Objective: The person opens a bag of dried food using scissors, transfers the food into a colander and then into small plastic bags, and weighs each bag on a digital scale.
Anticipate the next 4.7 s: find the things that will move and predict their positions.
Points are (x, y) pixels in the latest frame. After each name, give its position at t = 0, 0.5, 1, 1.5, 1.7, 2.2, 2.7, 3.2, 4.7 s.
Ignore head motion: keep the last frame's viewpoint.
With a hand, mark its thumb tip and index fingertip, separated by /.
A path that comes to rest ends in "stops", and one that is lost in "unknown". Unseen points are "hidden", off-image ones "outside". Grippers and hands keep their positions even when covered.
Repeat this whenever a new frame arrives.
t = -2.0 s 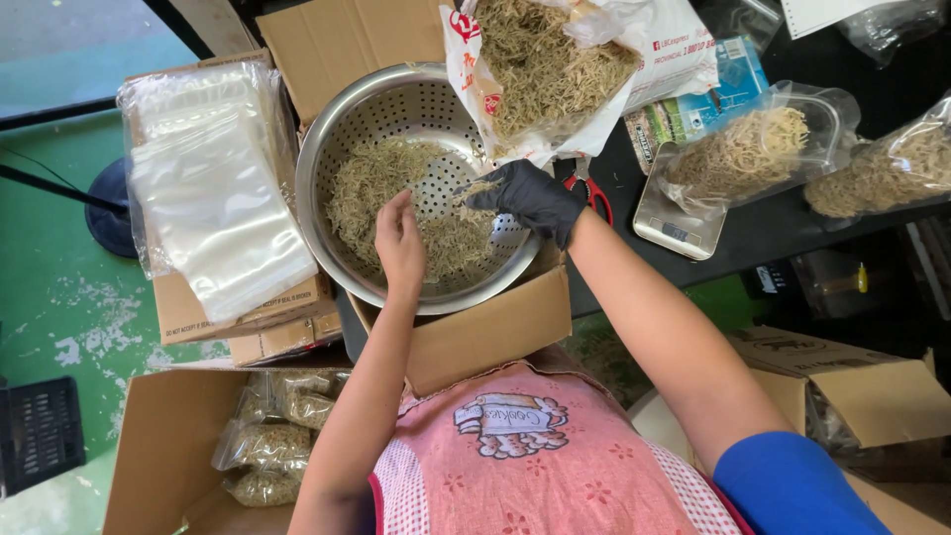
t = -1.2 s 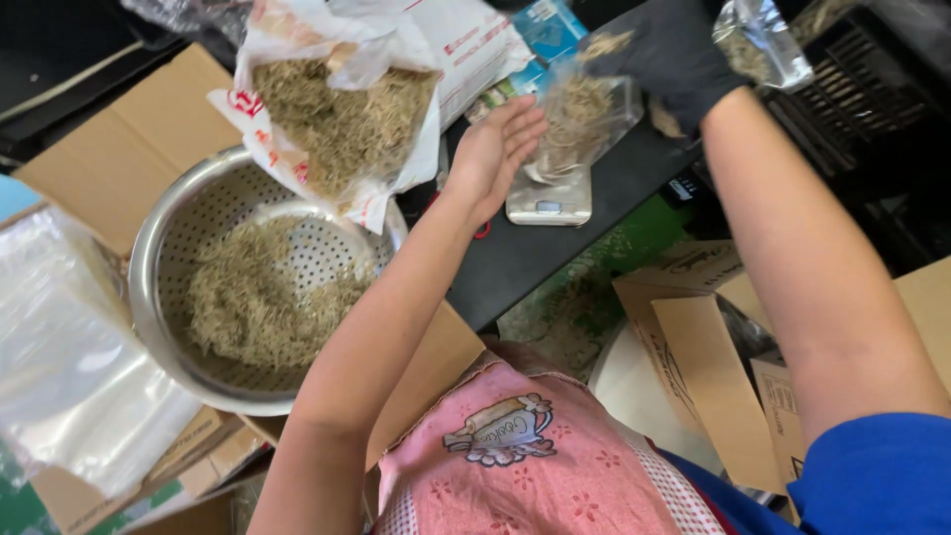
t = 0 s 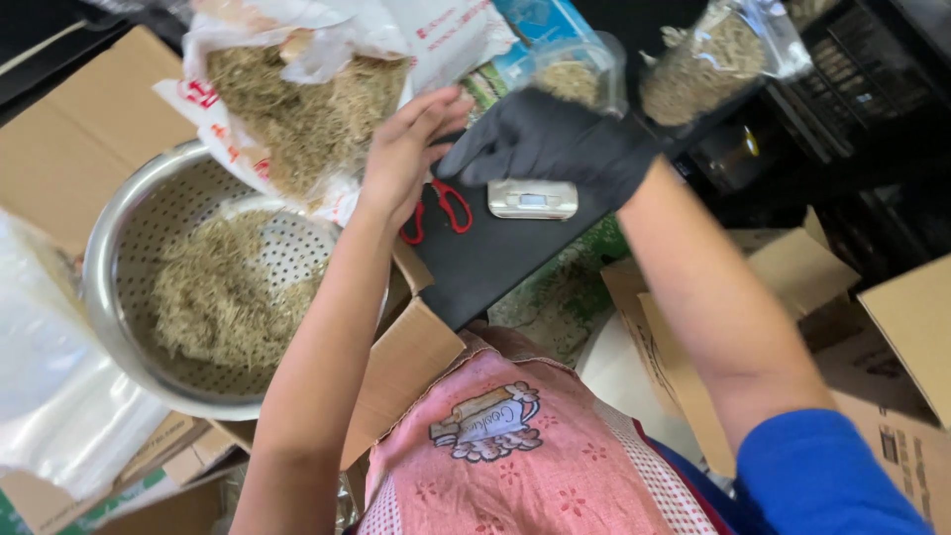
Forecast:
clear zip bag of dried strands: (571, 86) (571, 86) (571, 86) (571, 86) (571, 86) (571, 86) (555, 114) (550, 127) (196, 437)
pinch of dried beige strands: hidden hidden (298, 301) (527, 41) (580, 55) hidden hidden hidden hidden
left hand: (439, 104)/(458, 91) (209, 310)/(214, 287) (215, 314)/(224, 289) (354, 221)/(376, 203) (426, 162)/(447, 151) (513, 104)/(526, 85) (517, 102)/(518, 66) (528, 93)/(535, 49) outside
right hand: (465, 181)/(448, 165) (312, 308)/(284, 277) (279, 301)/(275, 271) (532, 58)/(556, 24) (577, 57)/(586, 21) (611, 51)/(644, 48) (571, 66)/(590, 76) (553, 116)/(566, 114) (93, 490)/(104, 452)

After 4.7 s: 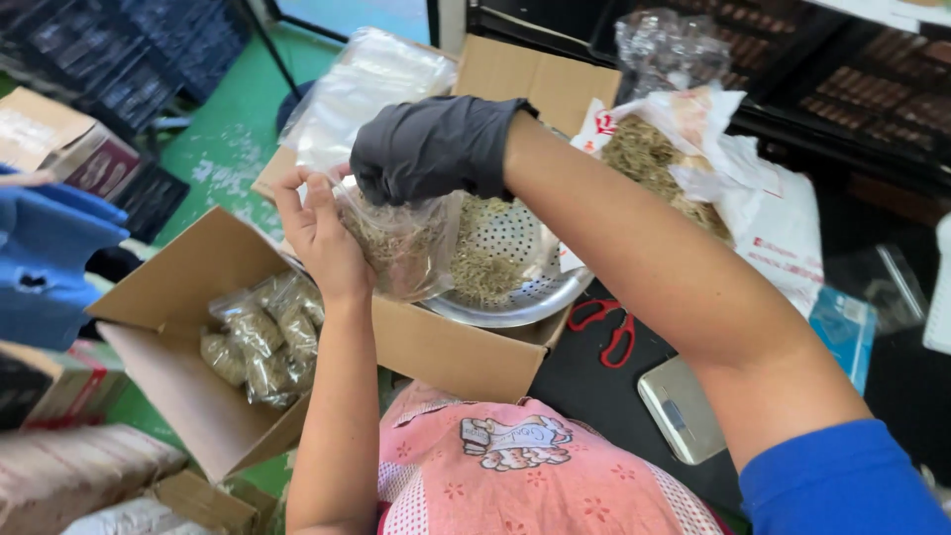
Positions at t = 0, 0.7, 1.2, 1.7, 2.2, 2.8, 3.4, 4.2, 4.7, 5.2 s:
clear zip bag of dried strands: (401, 241) (540, 259) (666, 362) (733, 416) (765, 441) (718, 451) (701, 471) (757, 467) (764, 456) (854, 486)
left hand: (311, 178)/(314, 177) (512, 146)/(547, 142) (712, 276)/(694, 306) (789, 327)/(791, 356) (860, 418)/(866, 424) (839, 441)/(829, 438) (840, 502)/(765, 439) (946, 488)/(933, 495) (923, 458)/(918, 465) (926, 467)/(923, 461)
right hand: (368, 197)/(386, 192) (520, 213)/(530, 204) (717, 344)/(722, 364) (818, 410)/(842, 404) (898, 451)/outside (894, 444)/(884, 408) (858, 449)/(849, 440) (897, 529)/outside outside outside

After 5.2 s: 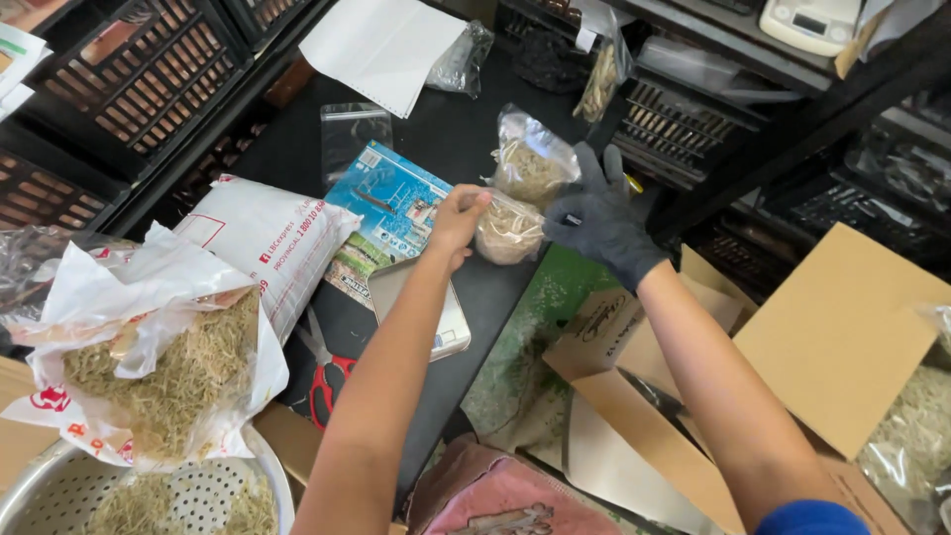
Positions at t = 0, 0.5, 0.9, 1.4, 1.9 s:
clear zip bag of dried strands: (508, 227) (512, 212) (514, 187) (514, 180) (516, 177)
left hand: (490, 194)/(487, 190) (482, 179)/(489, 176) (529, 201)/(474, 209) (511, 227)/(473, 216) (495, 211)/(473, 195)
right hand: (553, 235)/(550, 217) (525, 176)/(533, 165) (542, 152)/(545, 145) (560, 149)/(557, 141) (560, 167)/(556, 149)

